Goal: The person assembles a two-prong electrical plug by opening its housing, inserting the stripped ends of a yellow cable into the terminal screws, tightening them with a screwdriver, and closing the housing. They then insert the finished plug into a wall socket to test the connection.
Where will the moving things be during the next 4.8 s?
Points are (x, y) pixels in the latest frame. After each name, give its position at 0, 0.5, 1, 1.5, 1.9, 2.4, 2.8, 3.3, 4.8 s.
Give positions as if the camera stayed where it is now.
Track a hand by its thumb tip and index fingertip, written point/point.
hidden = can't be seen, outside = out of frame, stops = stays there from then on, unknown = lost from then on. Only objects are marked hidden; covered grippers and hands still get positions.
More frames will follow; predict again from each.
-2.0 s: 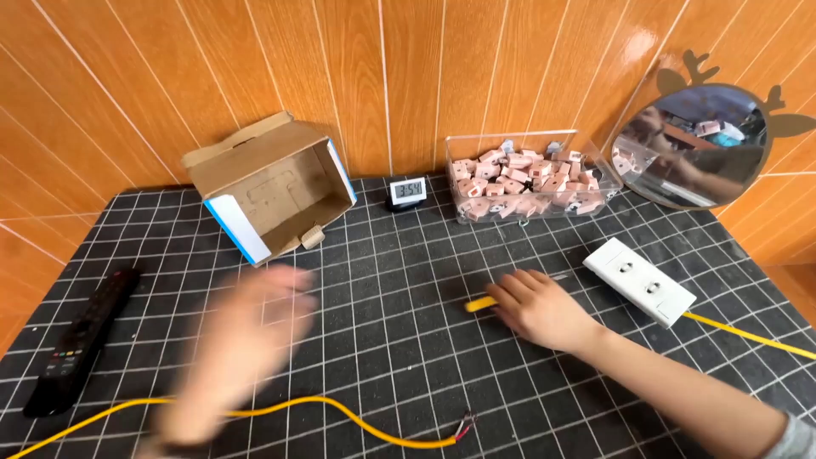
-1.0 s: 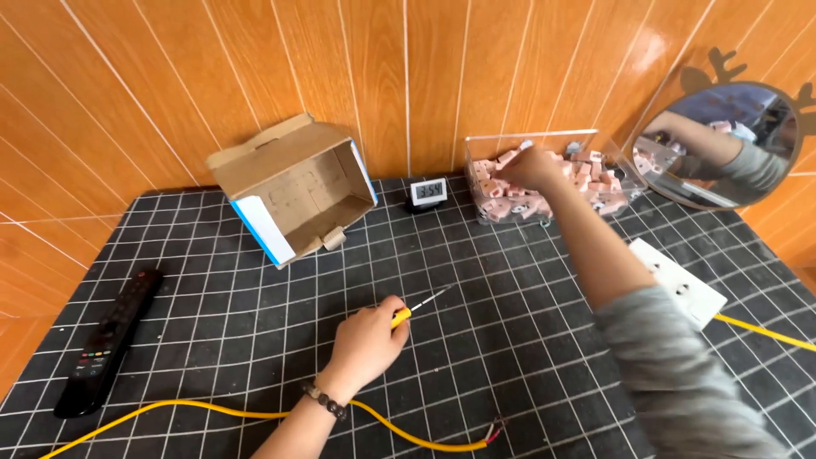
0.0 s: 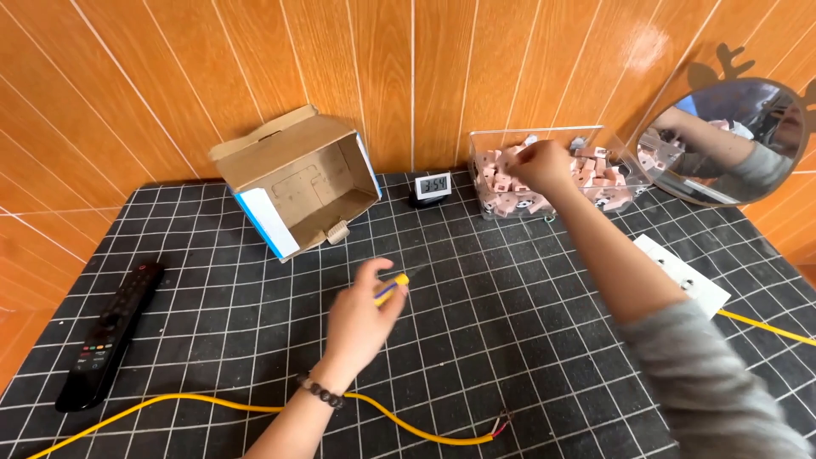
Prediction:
yellow-handled screwdriver: (398, 283) (339, 261) (342, 266) (345, 268) (345, 268) (346, 266) (344, 267) (364, 274) (358, 281)
pink plug housing, first half: hidden (507, 279) (503, 280) (505, 281) (502, 283) (497, 281) (496, 282) (492, 285) (491, 289)
left hand: (406, 291)/(394, 266) (358, 262)/(344, 255) (360, 267)/(348, 258) (364, 270)/(356, 263) (362, 270)/(360, 271) (361, 267)/(350, 260) (360, 265)/(349, 261) (379, 276)/(373, 259) (376, 277)/(369, 277)
right hand: (510, 166)/(518, 161) (503, 292)/(491, 268) (499, 294)/(490, 269) (500, 295)/(490, 263) (503, 295)/(495, 255) (510, 287)/(492, 251) (510, 289)/(492, 251) (499, 296)/(490, 256) (494, 300)/(487, 262)

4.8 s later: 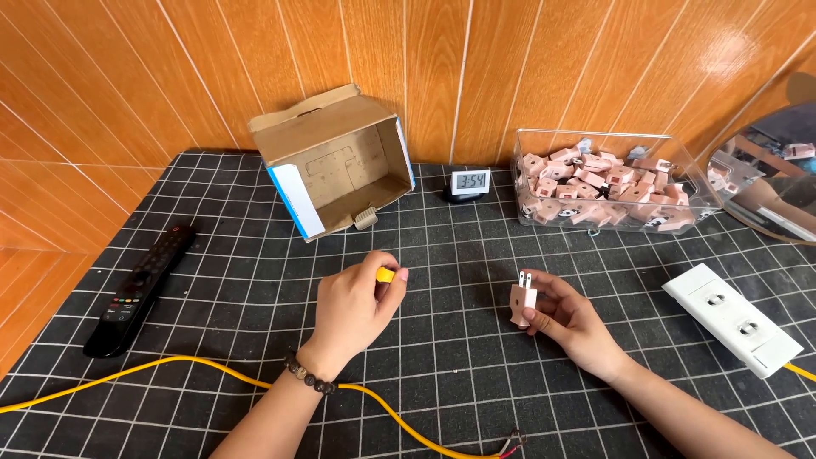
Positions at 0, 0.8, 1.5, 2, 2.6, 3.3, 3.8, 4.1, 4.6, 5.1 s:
yellow-handled screwdriver: (385, 274) (382, 286) (448, 305) (465, 316) (460, 341) (458, 318) (462, 314) (460, 316) (453, 322) (454, 323)
pink plug housing, first half: (523, 302) (522, 305) (539, 291) (538, 300) (544, 309) (545, 311) (543, 312) (540, 311) (533, 317) (534, 316)
left hand: (404, 273)/(397, 271) (397, 280)/(385, 287) (446, 315)/(443, 310) (459, 327)/(465, 309) (455, 322)/(466, 350) (458, 325)/(462, 301) (452, 317)/(466, 308) (454, 323)/(465, 293) (445, 308)/(456, 315) (458, 323)/(460, 309)
right hand: (526, 314)/(522, 272) (525, 316)/(520, 275) (554, 296)/(529, 277) (556, 303)/(548, 305) (552, 334)/(556, 316) (547, 333)/(556, 323) (544, 333)/(555, 325) (543, 330)/(550, 324) (537, 333)/(541, 329) (539, 330)/(542, 323)

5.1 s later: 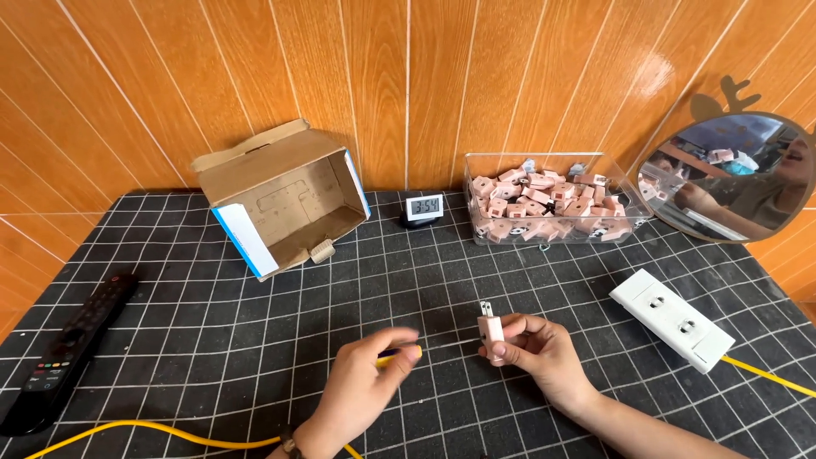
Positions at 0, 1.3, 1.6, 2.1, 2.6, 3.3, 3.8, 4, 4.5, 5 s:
yellow-handled screwdriver: (413, 352) (412, 344) (412, 344) (410, 355) (415, 349) (407, 350) (409, 350) (412, 354) (408, 368) (405, 359)
pink plug housing, first half: (491, 335) (488, 336) (486, 333) (482, 338) (487, 334) (500, 332) (515, 298) (524, 305) (529, 294) (529, 296)
pink plug housing, second half: hidden hidden hidden (494, 335) (500, 331) (521, 330) hidden hidden hidden (546, 309)
left hand: (416, 352)/(418, 336) (405, 341)/(418, 336) (409, 353)/(418, 329) (402, 338)/(411, 361) (419, 358)/(422, 335) (396, 334)/(404, 344) (398, 338)/(405, 345) (403, 341)/(404, 355) (399, 343)/(404, 346) (394, 334)/(402, 338)
right hand: (496, 349)/(499, 342) (491, 349)/(496, 343) (488, 346)/(497, 339) (488, 352)/(478, 320) (489, 349)/(491, 318) (488, 343)/(491, 330) (523, 287)/(509, 301) (520, 296)/(527, 312) (517, 295)/(515, 276) (474, 400)/(466, 355)

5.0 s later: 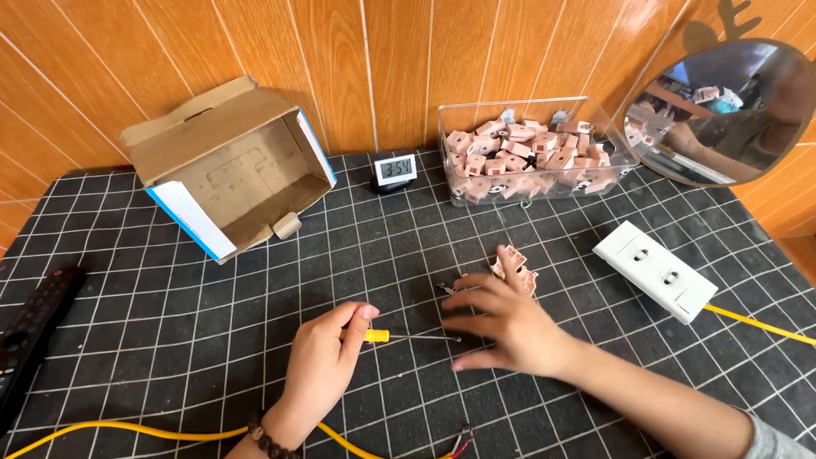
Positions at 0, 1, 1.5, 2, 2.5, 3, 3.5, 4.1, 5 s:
yellow-handled screwdriver: (380, 335) (371, 315) (384, 324) (386, 329) (395, 327) (395, 326) (393, 335) (391, 323) (389, 329)
metal plug prong: (462, 281) (470, 271) (471, 289) (473, 299) (477, 294) (477, 302) (475, 302) (476, 302) (469, 298)
left hand: (366, 312)/(376, 314) (376, 314)/(379, 306) (387, 332)/(388, 320) (392, 338)/(390, 319) (385, 341)/(405, 328) (389, 331)/(397, 318) (382, 324)/(395, 337) (389, 331)/(396, 312) (378, 318)/(389, 323)
right hand: (453, 373)/(444, 327) (479, 290)/(467, 267) (477, 297)/(457, 280) (480, 301)/(473, 296) (481, 300)/(476, 295) (480, 306)/(479, 301) (478, 311)/(477, 301) (476, 313)/(478, 301) (471, 308)/(473, 301)

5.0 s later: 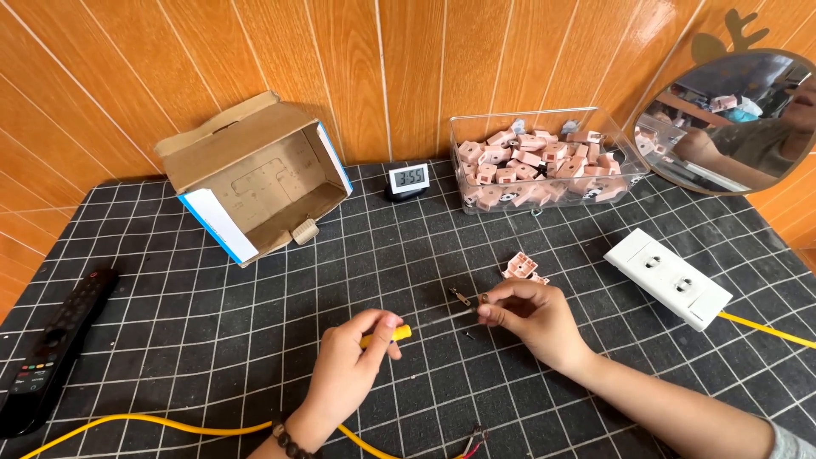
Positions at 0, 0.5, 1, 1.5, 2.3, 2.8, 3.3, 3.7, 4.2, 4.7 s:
metal plug prong: (481, 302) (468, 320) stops
metal plug prong: (459, 296) (459, 296) (461, 302) (467, 296) (480, 293) (486, 299) (482, 307) stops
left hand: (393, 320)/(403, 326) (386, 317)/(395, 322) (387, 318)/(396, 324) (387, 319)/(396, 326) (402, 331)/(404, 317) (401, 336)/(415, 325) (398, 333)/(405, 322) (406, 335)/(411, 312) (399, 330)/(406, 310) (391, 317)/(406, 334)
right hand: (483, 313)/(484, 305) (465, 334)/(466, 312) (474, 314)/(469, 304) (478, 315)/(471, 300) (485, 303)/(474, 290) (490, 304)/(478, 299) (485, 313)/(479, 308) (486, 311)/(481, 306) (484, 315)/(482, 306) (482, 318)/(479, 309)

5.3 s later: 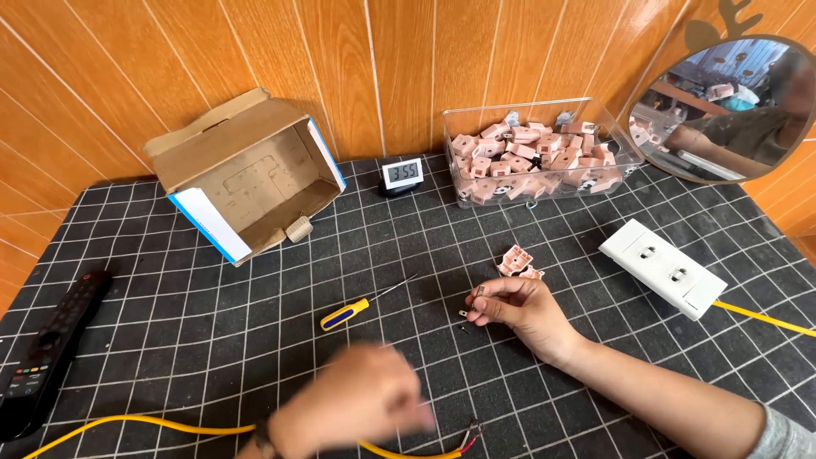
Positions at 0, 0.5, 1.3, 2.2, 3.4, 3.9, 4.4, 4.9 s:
yellow-handled screwdriver: (360, 306) (360, 306) (360, 306) (360, 306) (389, 323) (394, 333) (401, 332) (407, 336)
metal plug prong: (478, 297) (476, 301) (464, 327) (467, 329) (473, 303) (471, 308) stops
yellow cable: (252, 428) (303, 381) (310, 377) (312, 370) (368, 373) (379, 375) (379, 376) (388, 379)
left hand: (437, 423)/(395, 413) (428, 375)/(413, 383) (429, 373)/(437, 353) (430, 385)/(440, 365) (394, 333)/(397, 320) (398, 339)/(396, 330) (397, 343)/(401, 323) (398, 350)/(417, 348)
right hand: (478, 306)/(475, 298) (478, 309)/(471, 303) (471, 331)/(460, 326) (470, 333)/(460, 328) (476, 306)/(471, 304) (473, 311)/(469, 308) stops

